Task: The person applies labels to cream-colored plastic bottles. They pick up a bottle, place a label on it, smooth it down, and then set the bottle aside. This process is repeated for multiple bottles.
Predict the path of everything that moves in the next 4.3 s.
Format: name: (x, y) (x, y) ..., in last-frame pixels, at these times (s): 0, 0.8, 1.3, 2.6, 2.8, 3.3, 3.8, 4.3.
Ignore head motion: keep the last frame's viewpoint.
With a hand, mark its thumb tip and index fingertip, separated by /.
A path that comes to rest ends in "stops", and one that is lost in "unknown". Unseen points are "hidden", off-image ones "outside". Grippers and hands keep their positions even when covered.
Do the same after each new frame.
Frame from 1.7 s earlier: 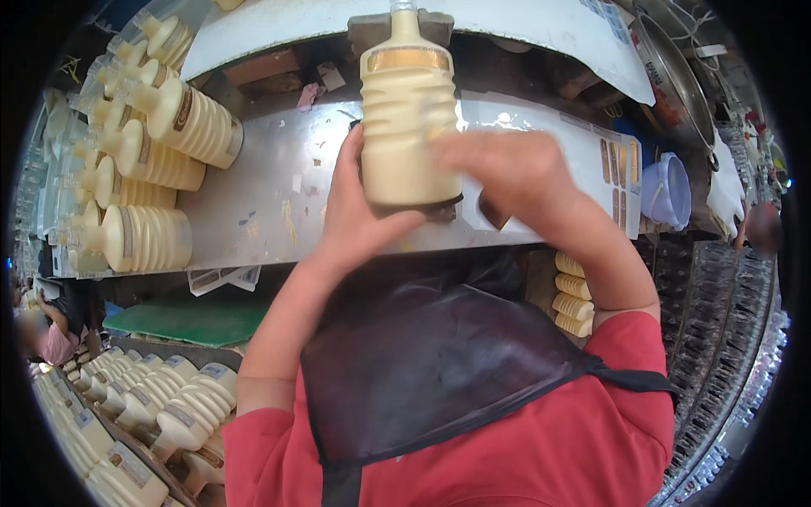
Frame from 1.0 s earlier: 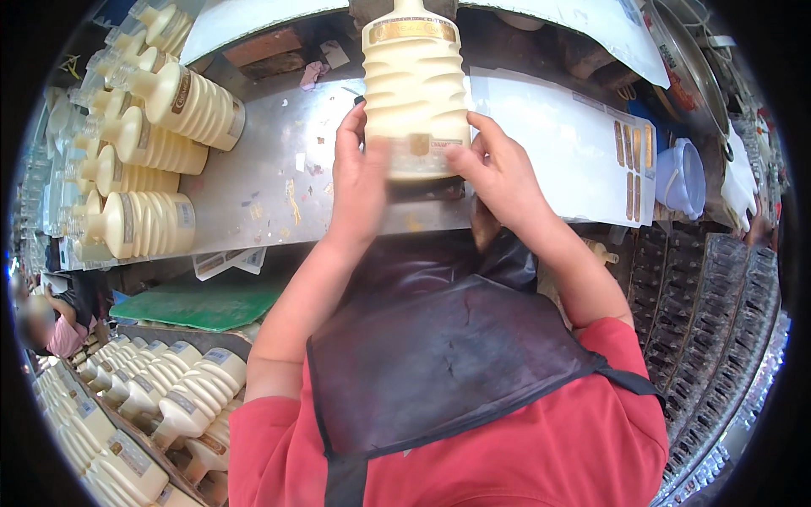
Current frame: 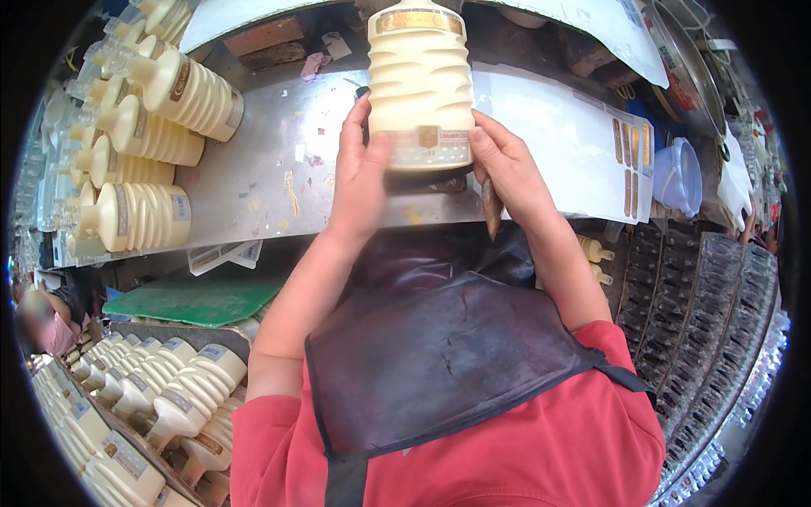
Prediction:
brown scraper card: (490, 208) (496, 208) (502, 194) (480, 217) (479, 216) (474, 129) (462, 140) (496, 129)
wide label with gold crest: (426, 146) (429, 145) (447, 139) (421, 149) (424, 149) (419, 150) (416, 149) (427, 145)
left hand: (377, 127)/(370, 97) (412, 163)/(367, 103) (438, 164)/(379, 107) (390, 140)/(371, 111) (392, 142)/(371, 111) (420, 166)/(365, 105) (381, 124)/(364, 95) (393, 135)/(370, 96)
right hand: (468, 127)/(455, 115) (475, 130)/(463, 123) (482, 133)/(460, 127) (456, 138)/(452, 126) (460, 136)/(453, 123) (478, 130)/(474, 105) (477, 141)/(490, 105) (495, 131)/(513, 102)

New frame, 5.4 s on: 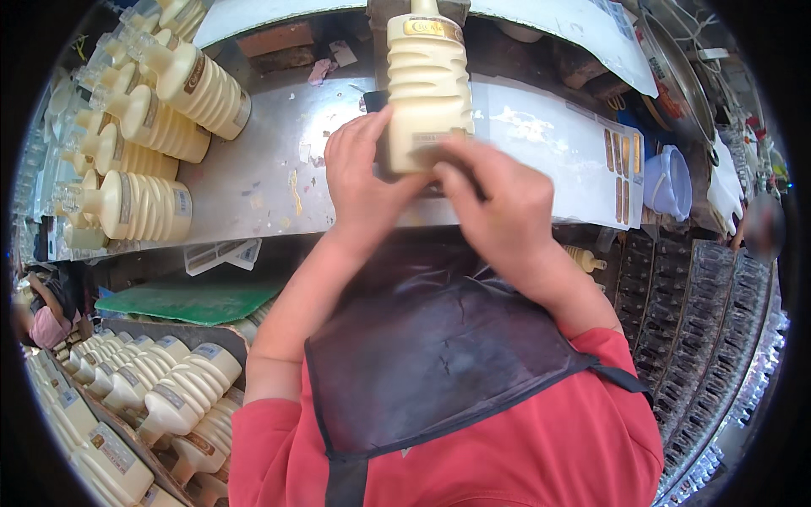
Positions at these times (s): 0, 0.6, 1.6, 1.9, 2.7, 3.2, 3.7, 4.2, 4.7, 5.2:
cream ribbed bottle: (428, 89) (419, 91) (418, 91) (419, 90) (424, 91) (418, 92) (405, 90) (425, 81) (411, 86) (413, 83)
brown scraper card: (444, 158) (477, 169) (483, 119) (452, 181) (469, 162) (477, 153) (469, 133) (535, 174) (560, 220) (564, 244)
wide label with gold crest: (433, 142) (427, 152) (426, 150) (428, 150) (434, 149) (427, 156) (406, 150) hidden hidden hidden
narrow silver strip label: hidden hidden hidden hidden (579, 107) (579, 107) (579, 107) (579, 107) (576, 147) (575, 194)
left hand: (422, 168)/(390, 109) (385, 133)/(369, 110) (395, 134)/(368, 103) (391, 132)/(372, 103) (344, 127)/(375, 113) (394, 154)/(372, 118) (405, 165)/(373, 118) (419, 155)/(397, 93) (407, 163)/(371, 94) (388, 118)/(345, 69)
right hand: (444, 171)/(444, 149) (483, 155)/(488, 143) (488, 124)/(499, 107) (462, 181)/(464, 171) (402, 200)/(386, 183) (485, 142)/(491, 124) (483, 134)/(496, 114) (548, 130)/(544, 121) (583, 185)/(578, 167) (577, 216)/(568, 231)

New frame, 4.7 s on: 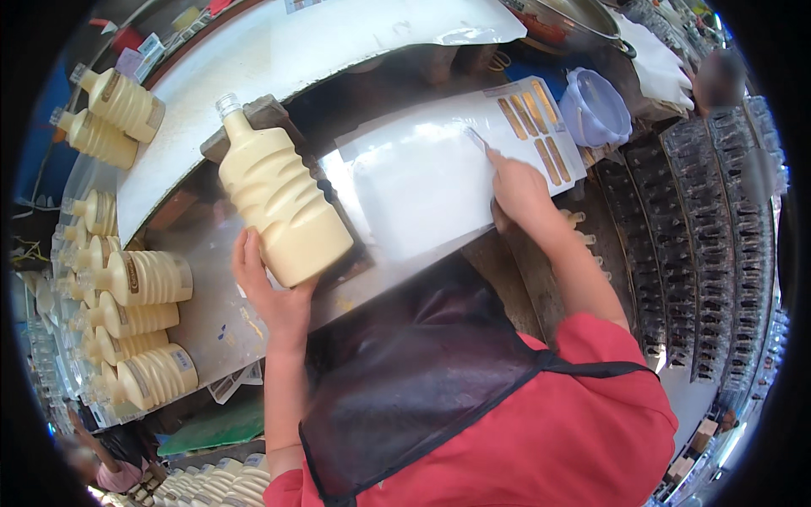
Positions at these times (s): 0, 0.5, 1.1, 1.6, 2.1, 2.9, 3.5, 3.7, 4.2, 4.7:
brown scraper card: (499, 217) (517, 235) (341, 208) (331, 184) (348, 170) (337, 177) (350, 175) (357, 173) (339, 189) (341, 190)
narrow silver strip label: (478, 138) (503, 182) (261, 162) (266, 157) (266, 158) (268, 158) (275, 155) (270, 162) stops
left hand: (317, 262)/(252, 230) (270, 248)/(224, 219) (269, 226)/(232, 196) (241, 167)/(240, 158) (229, 167)/(243, 157) (228, 176)/(241, 157) (281, 189)/(243, 169) (271, 194)/(244, 171) (247, 165)/(246, 157) (239, 171)/(244, 157)
right hand: (504, 170)/(493, 154) (516, 201)/(515, 219) (271, 161)/(276, 162) (285, 144)/(292, 149) (300, 125)/(296, 127) (289, 131)/(284, 132) (297, 128)/(293, 127) (309, 129)/(291, 121) (289, 134)/(281, 132) (297, 134)/(279, 131)

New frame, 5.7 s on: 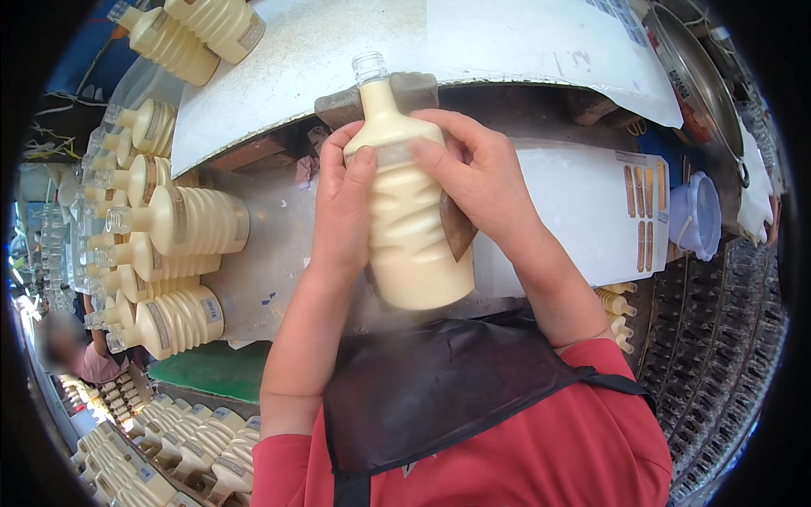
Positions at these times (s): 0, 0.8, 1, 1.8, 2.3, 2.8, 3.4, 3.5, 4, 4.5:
brown scraper card: (456, 226) (492, 236) (500, 213) (472, 212) (471, 211) (485, 145) (373, 156) (357, 155) (384, 108) (456, 100)
narrow silver strip label: (390, 153) (388, 154) (406, 146) (397, 147) (398, 148) (397, 148) (392, 149) (391, 149) (387, 150) (398, 152)
left hand: (363, 145)/(368, 127) (381, 199)/(351, 148) (410, 196)/(339, 143) (352, 142)/(369, 125) (353, 142)/(372, 127) (330, 137)/(368, 123) (299, 144)/(378, 119) (297, 146)/(375, 115) (359, 138)/(380, 123) (325, 138)/(374, 120)
right hand: (414, 147)/(418, 123) (463, 156)/(431, 142) (463, 136)/(438, 138) (428, 129)/(420, 125) (428, 129)/(418, 125) (493, 97)/(462, 98) (410, 192)/(376, 174) (387, 206)/(350, 183) (397, 104)/(402, 62) (457, 95)/(467, 61)

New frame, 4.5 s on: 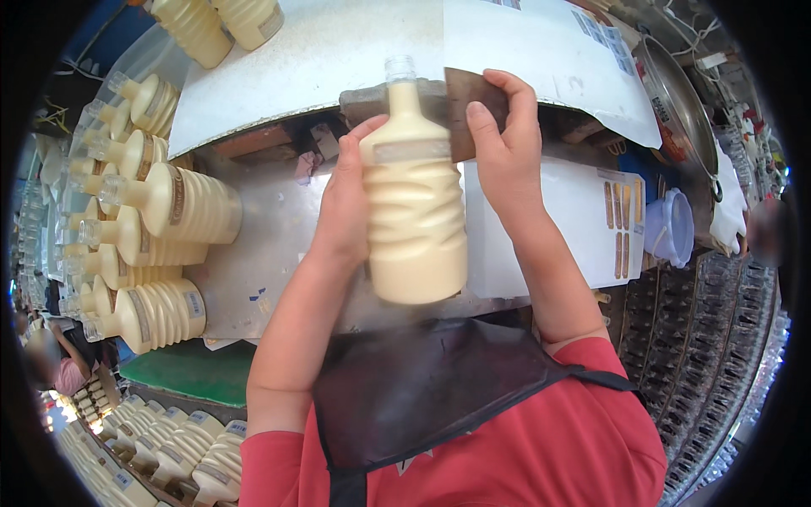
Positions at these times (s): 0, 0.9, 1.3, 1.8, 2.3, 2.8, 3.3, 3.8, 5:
brown scraper card: (470, 109) (454, 107) (484, 127) (602, 91) (579, 136) (510, 278) (486, 293) (466, 306) (467, 309)
narrow silver strip label: (411, 151) (414, 151) (400, 149) (397, 162) (392, 151) (406, 138) stops
barcode label: hidden hidden hidden (618, 57) (582, 94) (470, 199) (422, 264) stops
left hand: (345, 129)/(388, 119) (367, 141)/(386, 124) (360, 136)/(382, 125) (353, 147)/(373, 133) (342, 137)/(376, 126) (375, 230)/(352, 198) (411, 259)/(366, 211) (408, 255)/(366, 210) (410, 265)/(367, 212)
right hand: (472, 104)/(483, 75) (470, 113)/(484, 82) (486, 119)/(491, 89) (613, 72)/(612, 78) (584, 118)/(590, 110) (492, 214)/(486, 208) (457, 290)/(450, 282) (434, 257)/(466, 207) (433, 260)/(462, 206)

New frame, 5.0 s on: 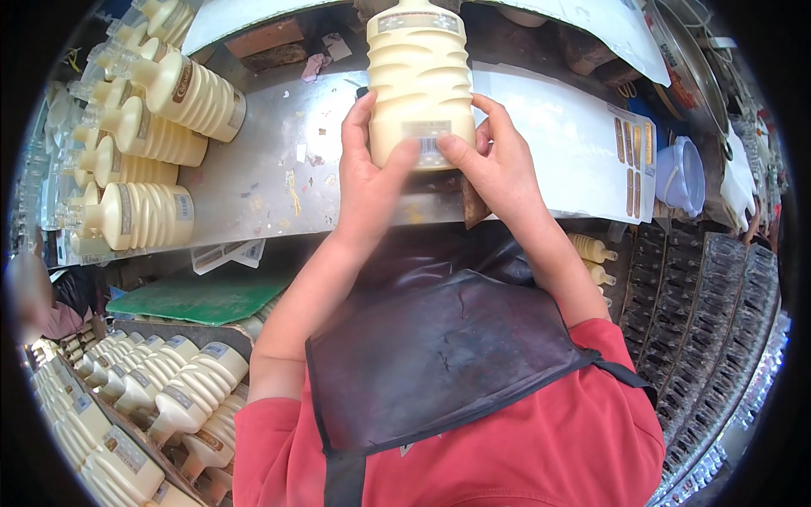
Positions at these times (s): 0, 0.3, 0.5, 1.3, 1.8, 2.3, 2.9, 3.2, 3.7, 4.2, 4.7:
brown scraper card: (474, 205) (474, 204) (473, 203) (400, 177) (476, 110) (470, 106) (462, 102) hidden hidden hidden hidden
barcode label: (427, 143) (427, 143) (427, 143) (430, 142) (431, 144) (429, 142) (406, 142) (402, 138) (412, 138) (424, 139) (429, 129)
left hand: (414, 141)/(373, 95) (414, 140)/(372, 96) (414, 140)/(372, 97) (380, 129)/(375, 97) (409, 124)/(370, 92) (369, 114)/(374, 95) (384, 117)/(358, 91) (369, 113)/(356, 93) (354, 110)/(357, 94) (388, 117)/(370, 94) (367, 3)/(385, 1)
right hand: (439, 141)/(469, 103) (438, 140)/(469, 104) (438, 139)/(469, 104) (430, 179)/(418, 174) (486, 117)/(489, 90) (407, 216)/(387, 201) (469, 120)/(482, 90) (420, 201)/(414, 188) (409, 156)/(409, 116) (446, 192)/(429, 183) (411, 170)/(399, 133)

